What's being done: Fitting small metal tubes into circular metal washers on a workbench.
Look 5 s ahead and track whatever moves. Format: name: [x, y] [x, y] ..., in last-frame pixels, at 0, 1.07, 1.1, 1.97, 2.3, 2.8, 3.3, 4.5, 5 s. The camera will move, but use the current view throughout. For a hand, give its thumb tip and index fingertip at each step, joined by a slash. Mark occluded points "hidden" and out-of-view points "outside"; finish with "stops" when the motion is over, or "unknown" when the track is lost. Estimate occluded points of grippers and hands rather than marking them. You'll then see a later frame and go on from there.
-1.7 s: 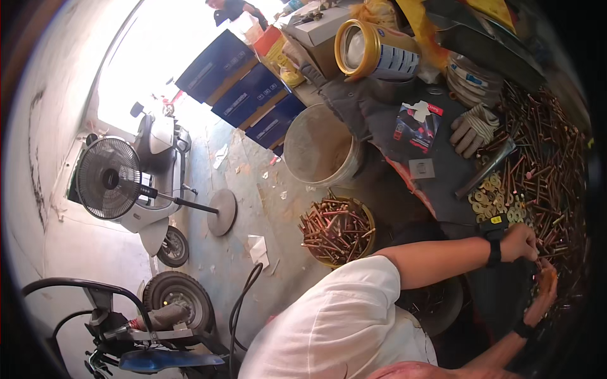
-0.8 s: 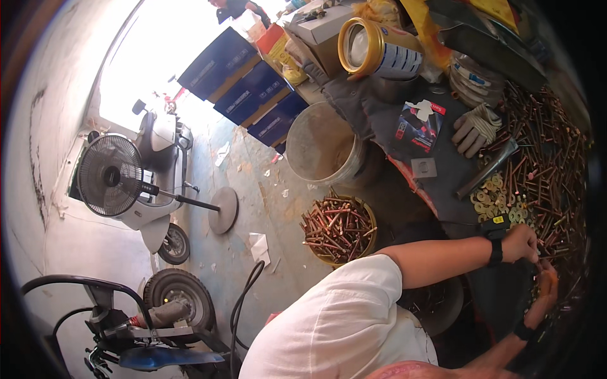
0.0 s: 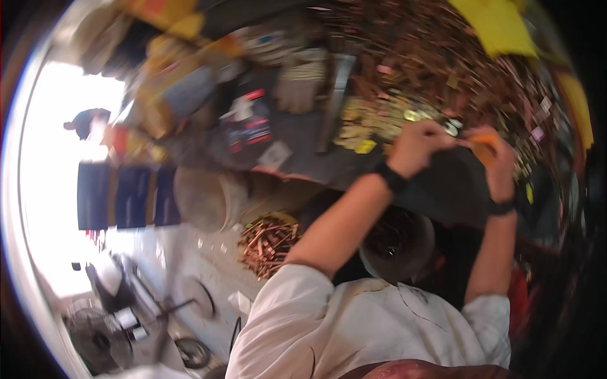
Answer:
copper-colored anchor bolt: hidden [378, 80] [381, 84] [458, 133] [463, 131] [469, 135] [467, 134] [474, 146] [471, 142]
brass washer: hidden hidden hidden [479, 135] [454, 133] [459, 136] [457, 135] hidden hidden
small metal tube: hidden hidden hidden hidden hidden [514, 130] [505, 137] [479, 147] [475, 143]
left hand: [450, 142]/[446, 144] [361, 92]/[363, 86] [360, 88]/[366, 84] [448, 129]/[452, 133] [450, 129]/[451, 135] [454, 132]/[453, 138] [451, 132]/[452, 136] [468, 145]/[465, 146] [463, 144]/[459, 145]
right hand: [475, 142]/[472, 138] [436, 162]/[441, 158] [439, 161]/[445, 159] [480, 137]/[482, 129] [525, 141]/[530, 139] [515, 139]/[521, 120] [522, 141]/[522, 133] [495, 160]/[498, 156] [502, 148]/[500, 138]

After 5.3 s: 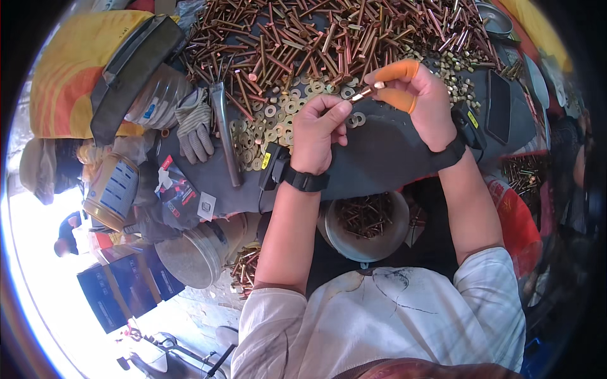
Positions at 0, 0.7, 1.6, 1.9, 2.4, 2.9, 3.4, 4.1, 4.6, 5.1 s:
copper-colored anchor bolt: [358, 96] [360, 105] [354, 101] [355, 104] [355, 106] [354, 108] [350, 112] hidden hidden hidden
small metal tube: [362, 93] [363, 104] [357, 100] [358, 102] [357, 104] [357, 107] [353, 111] hidden hidden hidden
brass nut: [379, 85] [375, 99] [369, 94] [367, 98] [364, 97] [368, 103] [365, 105] hidden hidden hidden
right hand: [381, 90]/[379, 74] [379, 102]/[376, 90] [375, 105]/[369, 81] [375, 101]/[373, 81] [369, 102]/[367, 90] [368, 107]/[364, 92] [366, 109]/[370, 101] [358, 120]/[349, 115] [381, 75]/[369, 65] [375, 71]/[364, 62]

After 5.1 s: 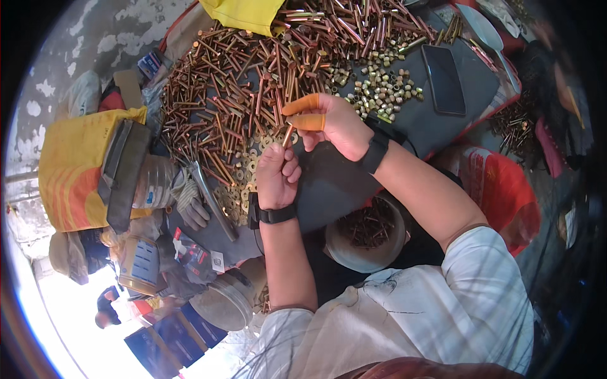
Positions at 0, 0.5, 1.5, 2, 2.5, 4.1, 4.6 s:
copper-colored anchor bolt: [287, 136] [290, 125] [299, 130] [303, 128] [297, 134] [300, 140] [280, 151]
brass washer: [289, 121] [285, 138] [289, 140] hidden hidden hidden hidden
small metal tube: hidden hidden [320, 101] [306, 124] [299, 131] [302, 138] [282, 148]
brass nut: hidden hidden hidden hidden hidden [304, 134] [278, 148]
left hand: [276, 144]/[284, 147] [277, 139]/[285, 137] [281, 141]/[288, 144] [291, 137]/[300, 136] [286, 143]/[291, 146] [289, 149]/[291, 152] [268, 160]/[278, 160]
right hand: [294, 120]/[287, 112] [351, 59]/[355, 47] [337, 75]/[334, 73] [331, 122]/[333, 111] [314, 124]/[303, 113] [308, 139]/[298, 126] [318, 100]/[281, 134]

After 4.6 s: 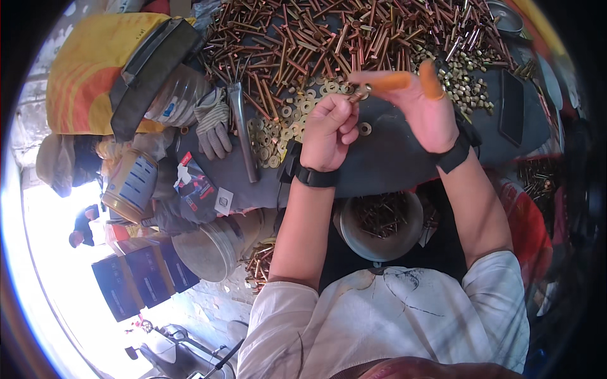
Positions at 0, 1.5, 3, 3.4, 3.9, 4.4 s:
copper-colored anchor bolt: hidden [356, 93] [379, 96] [373, 90] [373, 91] [380, 96]
small metal tube: hidden hidden [398, 89] [378, 87] [378, 89] [384, 94]
left hand: [340, 100]/[348, 106] [342, 94]/[353, 91] [370, 94]/[375, 87] [357, 93]/[360, 100] [358, 97]/[358, 101] [365, 100]/[363, 103]
right hand: [431, 62]/[371, 78] [386, 77]/[373, 67] [394, 95]/[395, 82] [401, 103]/[409, 93] [399, 88]/[392, 75] [395, 90]/[399, 83]

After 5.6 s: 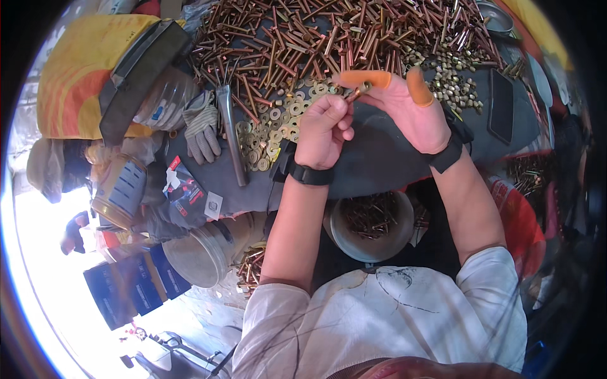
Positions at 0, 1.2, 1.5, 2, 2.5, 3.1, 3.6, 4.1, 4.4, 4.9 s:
copper-colored anchor bolt: hidden hidden hidden [356, 90] [352, 81] [363, 82] [358, 99] [360, 87] [366, 93] [372, 98]
brass washer: hidden hidden hidden [379, 72] [343, 96] [352, 95] hidden hidden hidden hidden
small metal tube: hidden hidden hidden hidden hidden [411, 47] [371, 95] [365, 84] [371, 90] [376, 96]
left hand: [340, 100]/[345, 106] [371, 108]/[367, 98] [351, 117]/[341, 110] [341, 103]/[347, 97] [338, 97]/[342, 97] [342, 97]/[346, 94] [355, 93]/[362, 79] [345, 94]/[356, 96] [355, 98]/[358, 103] [358, 102]/[359, 106]
right hand: [420, 63]/[360, 71] [415, 81]/[416, 74] [412, 76]/[413, 72] [389, 71]/[380, 61] [421, 50]/[425, 44] [413, 50]/[405, 39] [367, 113]/[362, 98] [399, 100]/[403, 88] [402, 84]/[396, 78] [395, 95]/[392, 78]

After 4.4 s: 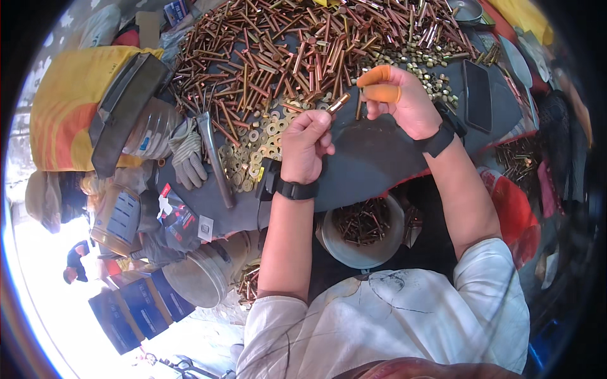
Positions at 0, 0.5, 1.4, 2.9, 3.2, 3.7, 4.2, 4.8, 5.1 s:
brass nut: [362, 91] [356, 101] [349, 103] hidden hidden hidden hidden hidden hidden
copper-colored anchor bolt: hidden hidden hidden [295, 118] [303, 114] [312, 116] [314, 101] [333, 102] [335, 103]
left hand: [324, 113]/[328, 117] [327, 116]/[329, 120] [326, 117]/[328, 119] [269, 124]/[280, 124] [283, 120]/[292, 123] [302, 115]/[315, 117] [300, 110]/[312, 115] [308, 110]/[318, 116] [310, 108]/[319, 114]
right hand: [368, 93]/[362, 87] [362, 104]/[356, 89] [382, 71]/[342, 64] [322, 106]/[318, 99] [327, 103]/[325, 89] [332, 110]/[327, 89] [394, 46]/[405, 46] [392, 57]/[386, 51] [396, 58]/[389, 51]

